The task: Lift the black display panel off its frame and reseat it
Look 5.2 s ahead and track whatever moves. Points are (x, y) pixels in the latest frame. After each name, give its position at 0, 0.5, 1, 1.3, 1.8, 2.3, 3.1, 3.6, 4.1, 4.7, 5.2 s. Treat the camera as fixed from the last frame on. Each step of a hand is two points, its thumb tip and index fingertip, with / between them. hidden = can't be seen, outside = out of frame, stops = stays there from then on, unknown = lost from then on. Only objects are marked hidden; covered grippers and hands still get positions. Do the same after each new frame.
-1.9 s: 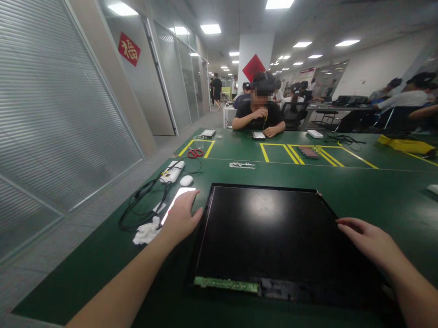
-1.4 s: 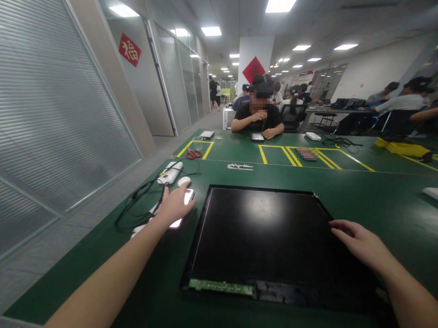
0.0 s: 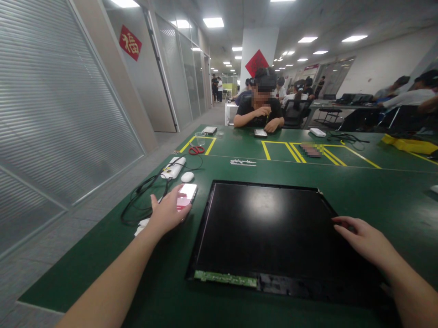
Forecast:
black display panel: (277, 233) (277, 233) (277, 233) (277, 233) (277, 233) (277, 233) (277, 233) (278, 229) (274, 226) (270, 229) (267, 230)
left hand: (188, 203)/(185, 186) (183, 201)/(171, 183) (174, 203)/(177, 184) (170, 203)/(178, 183) (171, 195)/(175, 184) (207, 225)/(199, 231) (206, 212)/(203, 215) (210, 208)/(202, 211) (218, 212)/(207, 203) (218, 216)/(216, 217) (208, 210)/(211, 209)
right hand: (335, 224)/(333, 223) (335, 223)/(333, 224) (334, 223)/(332, 223) (335, 223)/(333, 224) (335, 223)/(333, 224) (341, 221)/(339, 222) (342, 223)/(340, 224) (343, 222)/(342, 224) (341, 224)/(340, 224) (341, 222)/(337, 223) (339, 222)/(334, 222)

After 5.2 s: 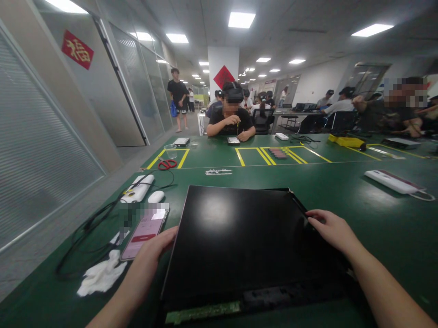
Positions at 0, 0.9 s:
left hand: (179, 235)/(184, 232) (182, 247)/(186, 225)

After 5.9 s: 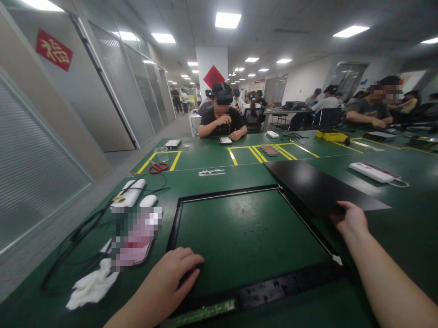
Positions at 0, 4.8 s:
black display panel: (320, 185) (218, 239)
right hand: (335, 204)/(340, 199) (302, 201)/(298, 204)

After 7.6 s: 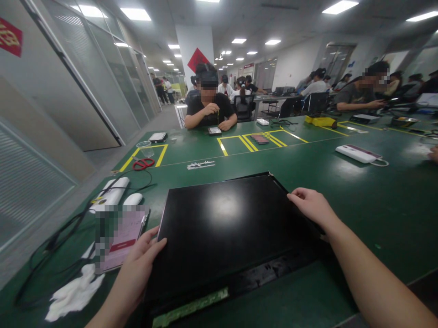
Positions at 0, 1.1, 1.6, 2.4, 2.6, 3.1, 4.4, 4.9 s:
black display panel: (226, 232) (227, 231) (227, 231) (233, 229) (234, 230) (234, 230) (234, 230) (238, 228)
left hand: (170, 239)/(167, 227) (172, 238)/(167, 222) (175, 237)/(168, 223) (172, 245)/(169, 231) (173, 247)/(171, 233) (173, 247)/(170, 234) (165, 246)/(166, 227) (169, 238)/(166, 225)

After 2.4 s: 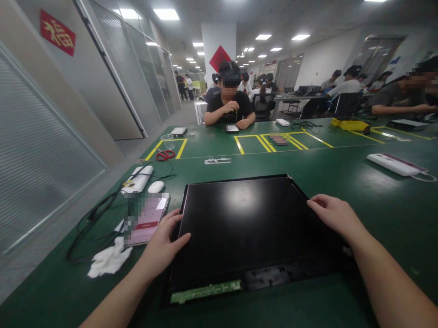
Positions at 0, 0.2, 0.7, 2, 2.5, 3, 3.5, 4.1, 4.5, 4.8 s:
left hand: (189, 232)/(186, 219) (191, 234)/(188, 221) (190, 234)/(188, 221) (183, 231)/(184, 215) (188, 225)/(185, 213) (185, 223)/(177, 217) (184, 223)/(175, 218) (189, 228)/(179, 213) stops

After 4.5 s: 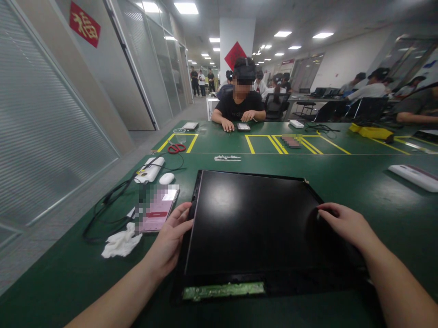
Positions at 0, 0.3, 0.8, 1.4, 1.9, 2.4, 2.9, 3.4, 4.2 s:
black display panel: (262, 225) (262, 225) (262, 222) (261, 223) (259, 224) (258, 223) (259, 223) (256, 222) (259, 216)
left hand: (198, 221)/(190, 206) (200, 220)/(191, 206) (203, 215)/(201, 209) (204, 224)/(202, 213) (204, 219)/(201, 213) (202, 219)/(199, 213) (202, 218)/(198, 212) (199, 217)/(196, 211) (198, 221)/(189, 210)
right hand: (319, 210)/(317, 211) (319, 210)/(317, 211) (319, 211)/(317, 211) (319, 210)/(317, 211) (318, 210)/(315, 211) (317, 211)/(314, 211) (316, 210)/(313, 211) (315, 210)/(313, 208) (322, 199)/(320, 201)

